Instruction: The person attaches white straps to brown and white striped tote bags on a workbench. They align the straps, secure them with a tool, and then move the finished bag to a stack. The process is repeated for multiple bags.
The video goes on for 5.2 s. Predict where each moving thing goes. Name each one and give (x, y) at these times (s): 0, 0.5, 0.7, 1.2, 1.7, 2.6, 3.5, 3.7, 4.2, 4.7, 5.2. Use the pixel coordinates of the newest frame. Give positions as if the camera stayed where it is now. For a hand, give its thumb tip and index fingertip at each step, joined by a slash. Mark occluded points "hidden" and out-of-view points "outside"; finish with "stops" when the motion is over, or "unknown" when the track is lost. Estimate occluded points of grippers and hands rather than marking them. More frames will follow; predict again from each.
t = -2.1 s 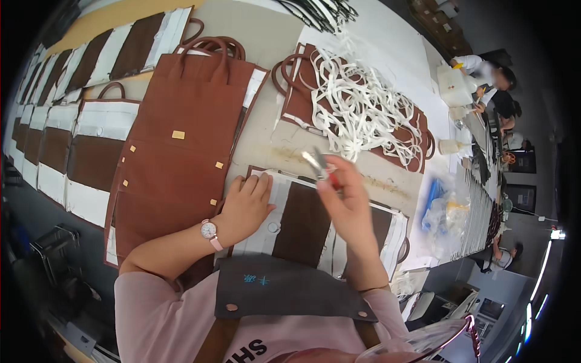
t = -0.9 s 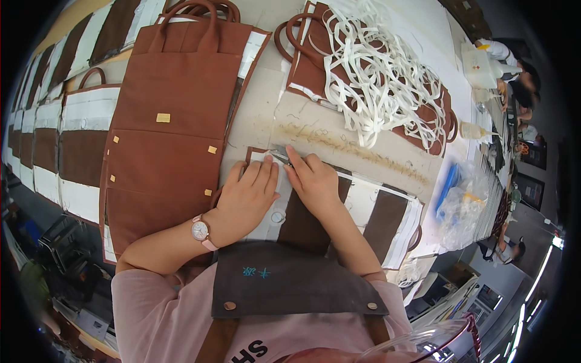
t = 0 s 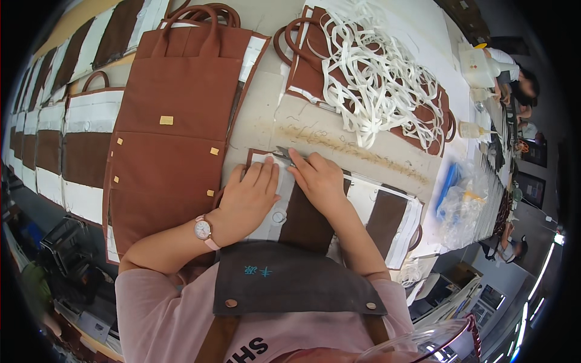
small metal thread snips: (288, 158) (286, 160) (284, 156) (287, 161) (332, 142) hidden hidden hidden hidden hidden hidden
left hand: (273, 199)/(275, 167) (272, 199)/(274, 169) (272, 199)/(274, 170) (272, 198)/(273, 169) (265, 194)/(265, 165) (263, 187)/(267, 155) (271, 195)/(273, 159) (268, 192)/(270, 160) (264, 193)/(268, 162) (256, 184)/(260, 164) (244, 168)/(261, 148)
right hand: (291, 172)/(292, 152) (289, 174)/(289, 154) (287, 168)/(287, 151) (291, 173)/(292, 154) (329, 159)/(339, 140) (405, 227)/(416, 222) (281, 161)/(278, 154) (281, 168)/(275, 158) (271, 165)/(271, 156) (277, 172)/(270, 159) (274, 173)/(270, 161)

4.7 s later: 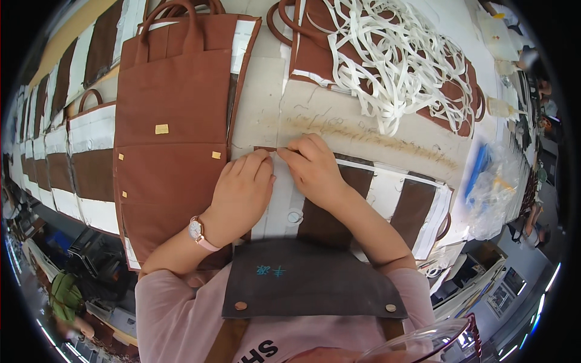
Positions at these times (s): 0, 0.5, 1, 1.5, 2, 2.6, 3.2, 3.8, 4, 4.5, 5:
left hand: (268, 181)/(271, 160) (254, 166)/(269, 143) (263, 174)/(272, 149) (278, 183)/(285, 154) (275, 182)/(283, 153) (271, 172)/(272, 147) (290, 181)/(299, 155) (290, 179)/(290, 149) (285, 178)/(283, 150) (305, 186)/(313, 158) (308, 183)/(308, 154)
right hand: (291, 166)/(281, 153) (287, 168)/(282, 156) (294, 163)/(291, 151) (299, 161)/(294, 150) (299, 170)/(294, 161) (291, 170)/(288, 161) (305, 154)/(304, 147) (311, 171)/(307, 163) (310, 169)/(305, 160) (320, 155)/(321, 151) (321, 163)/(317, 159)

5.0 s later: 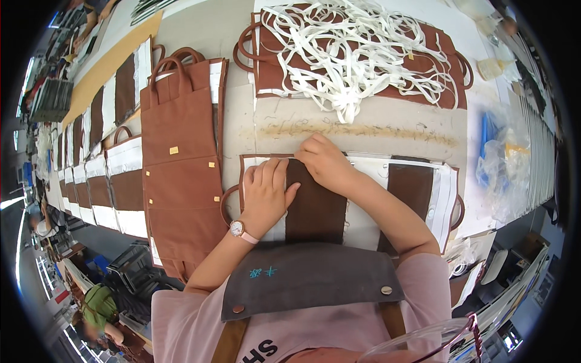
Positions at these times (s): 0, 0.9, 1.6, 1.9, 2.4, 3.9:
brown and white striped tote bag panel: (365, 202) (362, 204) (349, 208) (351, 205) stops
left hand: (295, 183)/(287, 156) (226, 196)/(222, 176) (276, 195)/(288, 180) (294, 184)/(300, 166) (288, 185)/(292, 163) (292, 180)/(294, 157)
right hand: (305, 164)/(299, 160) (353, 158)/(359, 146) (314, 156)/(315, 150) (311, 163)/(310, 156) (319, 175)/(314, 163) (302, 156)/(299, 148)

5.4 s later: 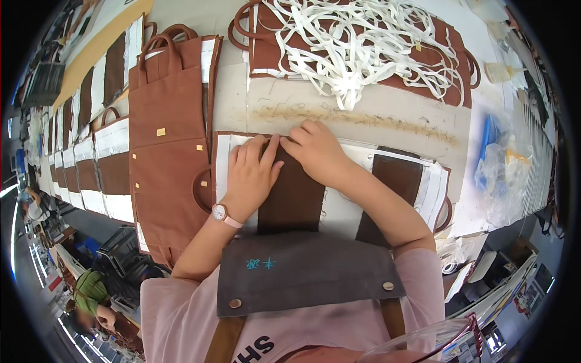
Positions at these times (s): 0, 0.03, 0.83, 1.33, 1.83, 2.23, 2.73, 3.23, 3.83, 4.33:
left hand: (278, 162)/(277, 136) (277, 163)/(276, 136) (294, 168)/(296, 142) (290, 165)/(289, 138) (300, 175)/(302, 147) (305, 174)/(308, 145) (304, 172)/(304, 144) (276, 163)/(275, 136) (314, 174)/(318, 147) (314, 173)/(317, 146)
right hand: (295, 152)/(286, 141) (296, 154)/(286, 142) (306, 142)/(302, 136) (309, 160)/(301, 146) (316, 144)/(315, 138) (324, 157)/(321, 151) (322, 153)/(316, 144) (320, 159)/(310, 145) (327, 148)/(324, 143) (328, 149)/(327, 144)

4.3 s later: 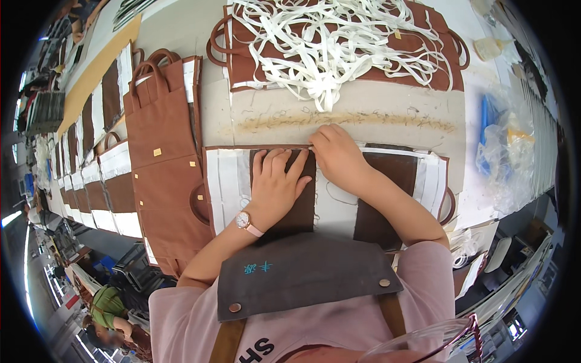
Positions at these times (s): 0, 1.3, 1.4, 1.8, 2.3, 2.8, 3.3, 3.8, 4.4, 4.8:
left hand: (306, 177)/(305, 150) (315, 179)/(317, 151) (314, 178)/(316, 151) (310, 169)/(311, 146) (314, 171)/(317, 149) (319, 166)/(321, 147) (332, 172)/(340, 147) (334, 172)/(340, 148) (351, 176)/(362, 154) (351, 173)/(362, 153)
right hand: (317, 152)/(315, 147) (327, 151)/(324, 146) (327, 152)/(323, 146) (330, 159)/(324, 151) (351, 152)/(346, 145) (345, 158)/(337, 150) (364, 153)/(360, 147) (368, 163)/(363, 155) (371, 151)/(368, 146) (368, 148)/(368, 145)

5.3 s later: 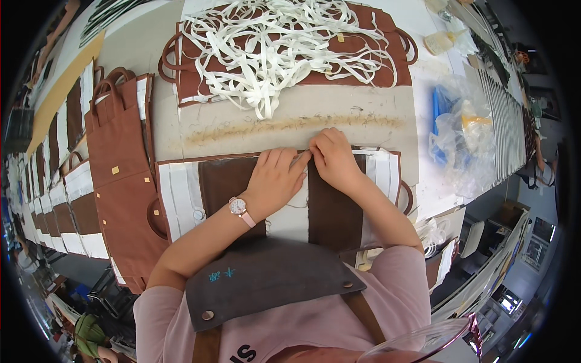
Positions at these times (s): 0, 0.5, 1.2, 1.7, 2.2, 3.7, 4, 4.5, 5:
left hand: (299, 177)/(309, 154) (297, 176)/(305, 154) (293, 177)/(304, 157) (297, 169)/(311, 153) (299, 177)/(314, 159) (292, 170)/(305, 156) (300, 172)/(313, 154) (304, 173)/(321, 156) (310, 174)/(325, 158)
right hand: (315, 150)/(314, 147) (319, 170)/(314, 159) (323, 161)/(318, 150) (325, 162)/(319, 155) (331, 155)/(328, 150) (322, 169)/(320, 158) (343, 158)/(341, 149) (344, 158)/(341, 150) (339, 167)/(335, 156)

